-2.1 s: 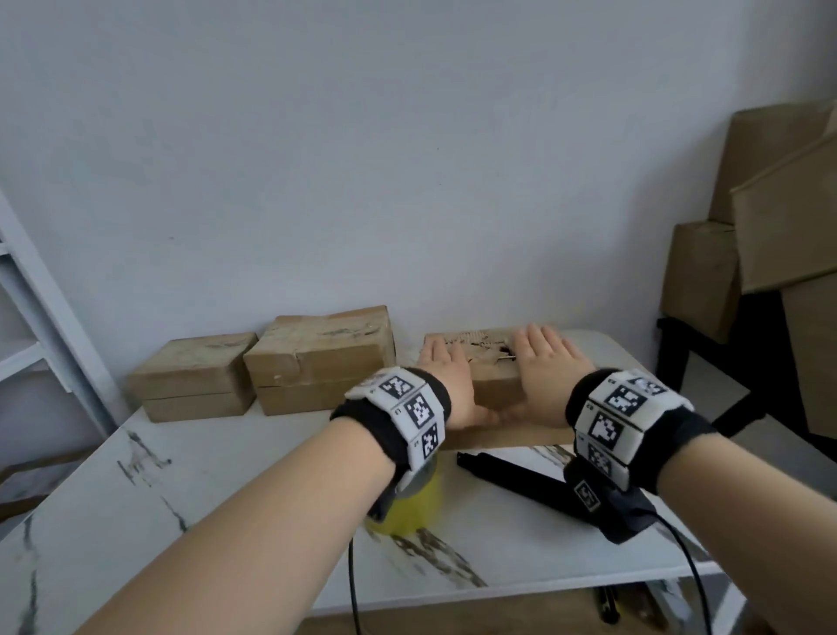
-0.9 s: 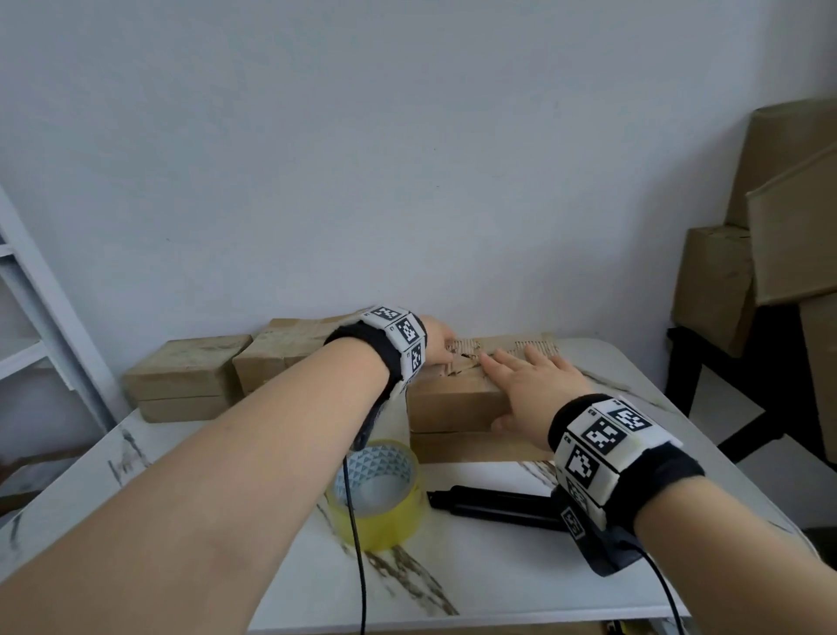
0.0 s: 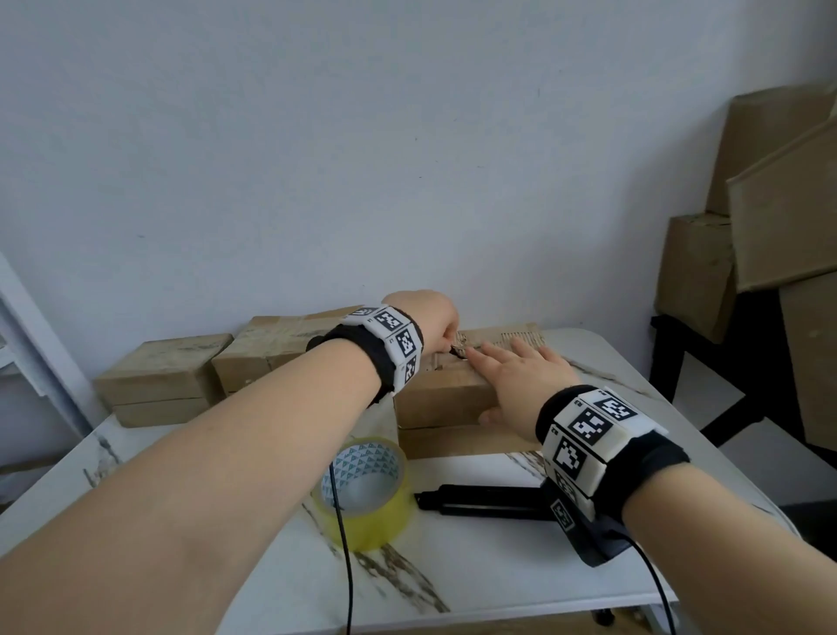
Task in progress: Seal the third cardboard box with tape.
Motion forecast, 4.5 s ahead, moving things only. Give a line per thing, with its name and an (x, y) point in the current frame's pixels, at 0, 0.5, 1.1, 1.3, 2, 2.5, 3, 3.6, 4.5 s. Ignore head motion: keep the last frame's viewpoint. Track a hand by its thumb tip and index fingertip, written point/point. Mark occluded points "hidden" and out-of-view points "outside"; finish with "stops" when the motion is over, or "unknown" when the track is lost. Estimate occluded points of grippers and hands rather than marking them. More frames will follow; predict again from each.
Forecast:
brown cardboard box with printed top: (468, 393) (468, 392) (460, 401) (454, 409) (445, 482) stops
yellowish roll of clear tape: (362, 491) (362, 491) (362, 491) (362, 491) (334, 447) (383, 414) (462, 415) (503, 428) (539, 473)
left hand: (448, 338)/(443, 344) (459, 343)/(455, 347) (446, 324)/(444, 328) (404, 451)/(394, 436) (343, 417)/(336, 421) (380, 365)/(394, 328) (425, 352)/(434, 345) (447, 378)/(464, 368) (465, 378)/(465, 402)
right hand: (471, 410)/(464, 338) (471, 409)/(464, 338) (468, 413)/(464, 334) (461, 414)/(465, 328) (390, 458)/(445, 476) (383, 415)/(397, 426) (447, 414)/(483, 413) (490, 386)/(496, 374) (498, 390)/(505, 356)

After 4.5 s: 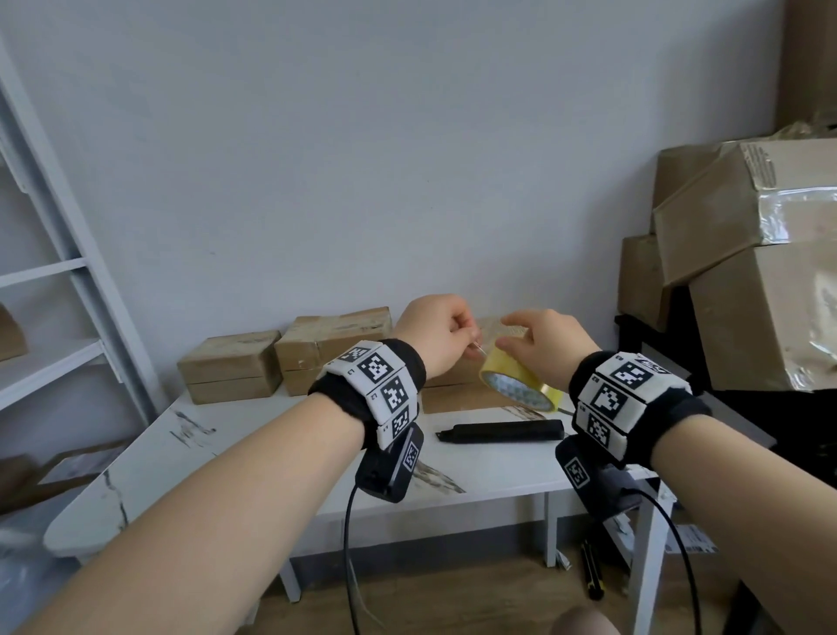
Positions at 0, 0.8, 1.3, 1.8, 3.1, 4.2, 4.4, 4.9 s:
brown cardboard box with printed top: (471, 377) (476, 360) (464, 365) stops
yellowish roll of clear tape: (521, 378) (553, 386) (532, 376) (487, 360) (539, 353) (542, 369) (543, 371) (542, 378)
left hand: (474, 327)/(475, 336) (443, 366)/(440, 354) (491, 326)/(490, 333) (459, 294)/(455, 310) (442, 301)/(441, 313) (428, 315)/(422, 329) (431, 321)/(419, 335) (424, 335)/(410, 336)
right hand: (495, 336)/(499, 320) (528, 342)/(532, 346) (494, 324)/(502, 327) (480, 327)/(489, 328) (505, 308)/(544, 332) (505, 334)/(535, 338) (503, 335)/(536, 339) (503, 338)/(538, 346)

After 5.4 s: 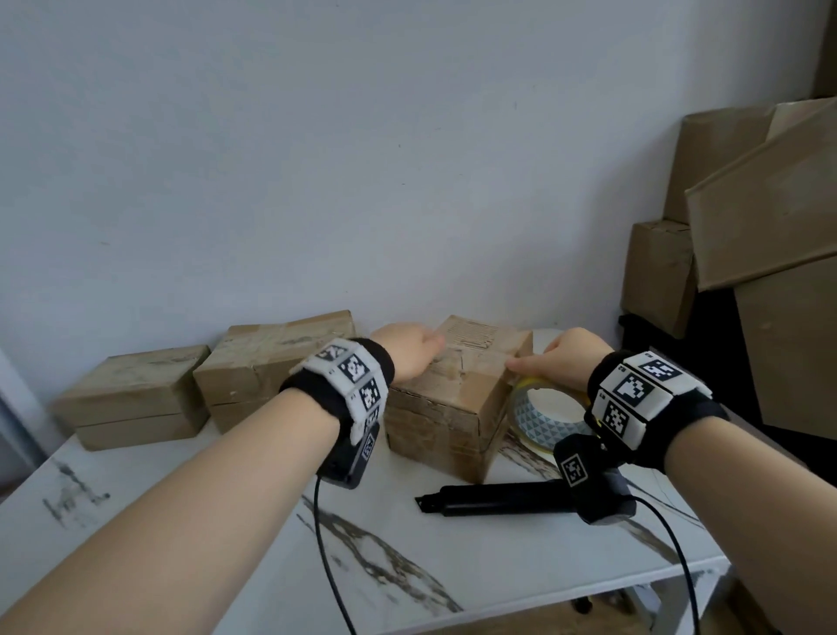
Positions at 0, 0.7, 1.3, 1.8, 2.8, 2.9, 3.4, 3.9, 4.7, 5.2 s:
brown cardboard box with printed top: (458, 397) (471, 393) (467, 373) (458, 375) (449, 412) (449, 412) (449, 412) (449, 412) (443, 409) (486, 521)
yellowish roll of clear tape: (549, 414) (546, 420) (510, 417) (467, 418) (415, 442) (417, 438) (417, 439) (406, 445) (350, 440) (425, 406)
black utility knife: (498, 498) (498, 498) (498, 498) (491, 500) (484, 378) (482, 378) (435, 386) (493, 407) (460, 488) (460, 488)
left hand: (444, 332)/(433, 338) (515, 394)/(492, 344) (459, 376)/(471, 338) (416, 365)/(426, 347) (417, 386)/(422, 403) (417, 383)/(421, 397) (420, 385)/(426, 403) (398, 386)/(405, 410) (344, 370)/(354, 380) (408, 358)/(400, 367)
right hand: (500, 362)/(550, 379) (501, 363)/(548, 385) (492, 371)/(512, 398) (513, 520)/(503, 471) (494, 380)/(486, 387) (495, 380)/(488, 387) (471, 387)/(468, 409) (523, 412)/(517, 419) (424, 437)/(427, 398) (412, 393)/(423, 409)

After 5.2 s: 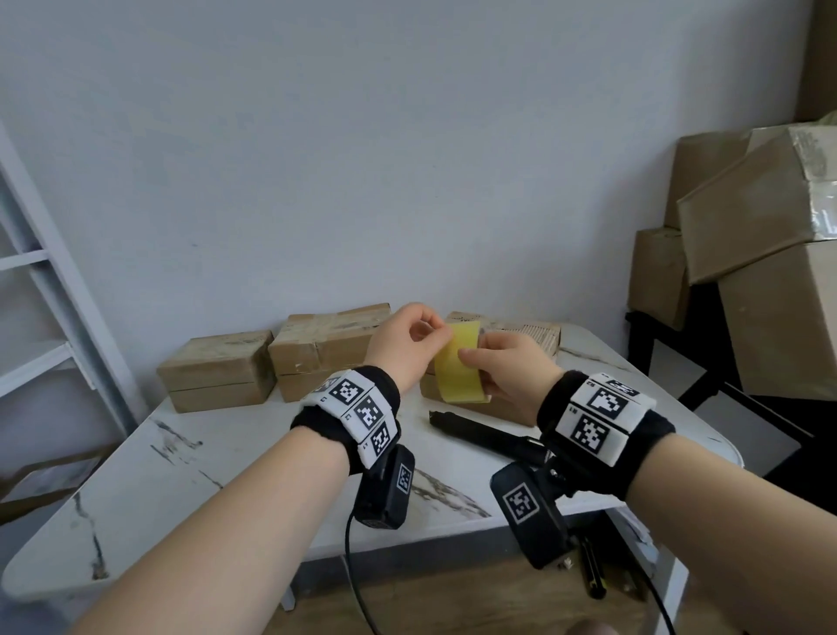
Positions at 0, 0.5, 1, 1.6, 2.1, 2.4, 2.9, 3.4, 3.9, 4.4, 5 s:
brown cardboard box with printed top: (497, 364) (497, 364) (497, 364) (491, 358) (484, 368) (474, 372) stops
yellowish roll of clear tape: (462, 363) (481, 358) (511, 362) (563, 417) (572, 413) (570, 401) (523, 388) (545, 382) (533, 342) (578, 322) (556, 329)
left hand: (449, 326)/(444, 330) (455, 306)/(451, 314) (495, 301)/(492, 307) (454, 318)/(421, 318) (460, 348)/(434, 355) (520, 324)/(510, 333) (488, 318)/(483, 331) (455, 299)/(451, 314) (429, 298)/(429, 312) (405, 301)/(409, 315) (416, 325)/(419, 329)
right hand: (452, 352)/(460, 365) (484, 335)/(480, 346) (514, 333)/(503, 320) (538, 359)/(540, 364) (543, 364)/(554, 367) (538, 348)/(531, 360) (508, 320)/(521, 342) (516, 322)/(545, 362) (524, 296)/(530, 308) (535, 282)/(583, 301) (522, 298)/(554, 303)

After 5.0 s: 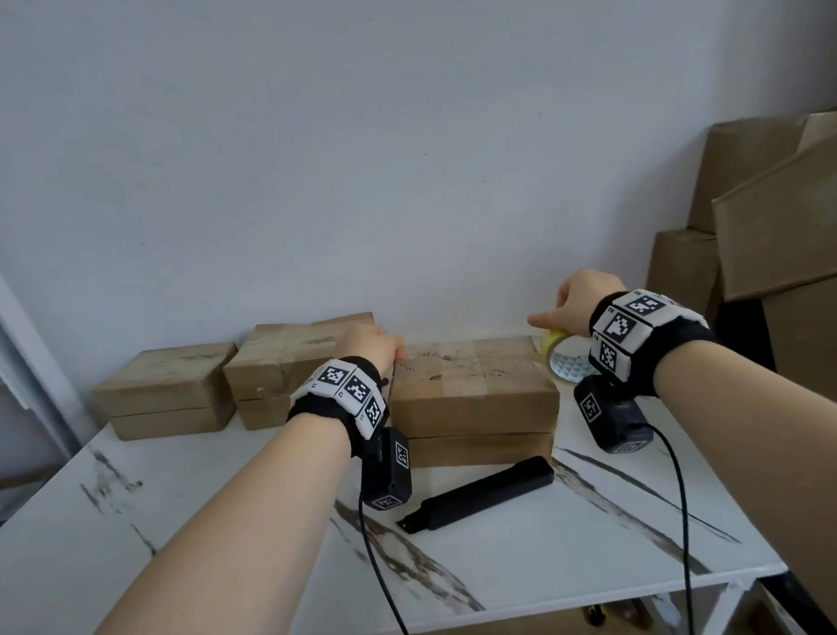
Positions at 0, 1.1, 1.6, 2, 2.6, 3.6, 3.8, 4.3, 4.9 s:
brown cardboard box with printed top: (472, 399) (472, 399) (472, 399) (472, 399) (473, 401) (476, 401) (471, 396) (458, 384) (438, 376)
yellowish roll of clear tape: (568, 355) (572, 373) (571, 385) (567, 393) (564, 398) (562, 401) (566, 408) (566, 413) (489, 432)
left hand: (399, 345)/(403, 352) (378, 353)/(385, 355) (383, 353)/(380, 372) (390, 354)/(377, 372) (452, 369)/(420, 345) (544, 384)/(500, 340) (565, 416)/(519, 351) (516, 410)/(518, 366) (423, 392)/(472, 362)
right hand: (527, 316)/(565, 323) (541, 319)/(555, 337) (537, 332)/(555, 351) (540, 334)/(548, 355) (547, 340)/(552, 358) (548, 345)/(549, 361) (550, 348)/(550, 364) (536, 362)/(547, 385) (517, 406)/(501, 386)

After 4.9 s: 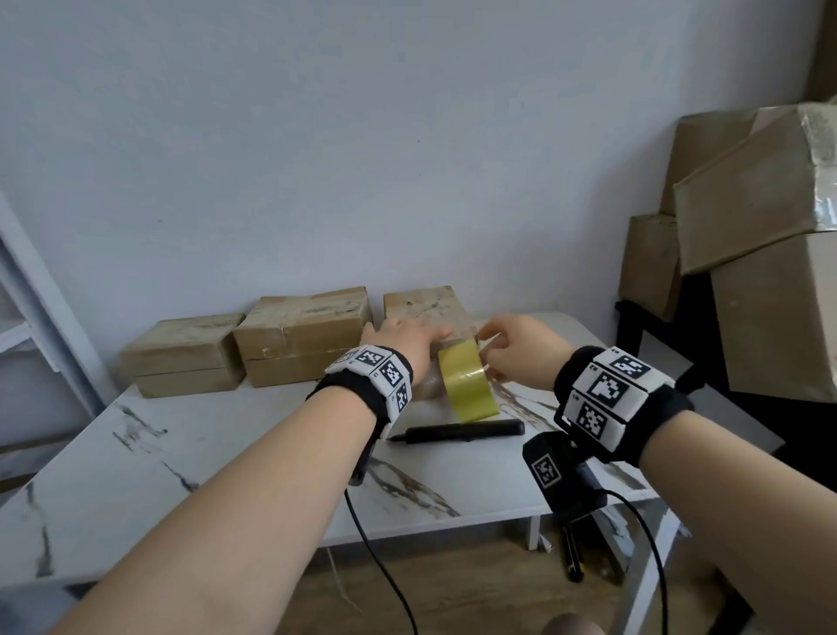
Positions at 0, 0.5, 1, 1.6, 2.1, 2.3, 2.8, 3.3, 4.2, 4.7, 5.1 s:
brown cardboard box with printed top: (426, 334) (421, 342) (421, 342) (421, 342) (421, 345) (425, 343) (424, 344) (416, 349) stops
yellowish roll of clear tape: (468, 380) (465, 385) (424, 399) (426, 403) (422, 403) (423, 402) (419, 417) (420, 414) (424, 413) (421, 417) (366, 406)
black utility knife: (458, 431) (466, 437) (541, 359) (472, 347) (436, 320) (438, 323) (436, 322) (453, 344) (447, 351) (489, 361) (459, 432)
left hand: (413, 349)/(456, 325) (481, 364)/(443, 347) (464, 381)/(430, 369) (442, 377)/(432, 374) (440, 376)/(426, 370) (436, 376)/(433, 374) (441, 379)/(432, 378) (440, 371)/(432, 376) (442, 364)/(430, 373) (442, 367)/(436, 384) (386, 387)/(380, 363)
right hand: (491, 356)/(479, 342) (498, 448)/(488, 401) (573, 370)/(575, 386) (484, 341)/(484, 347) (430, 336)/(449, 326) (418, 348)/(449, 331) (424, 347)/(446, 335) (452, 331)/(481, 342) (454, 340)/(478, 348) (492, 352)/(520, 358) (478, 431)/(475, 413)

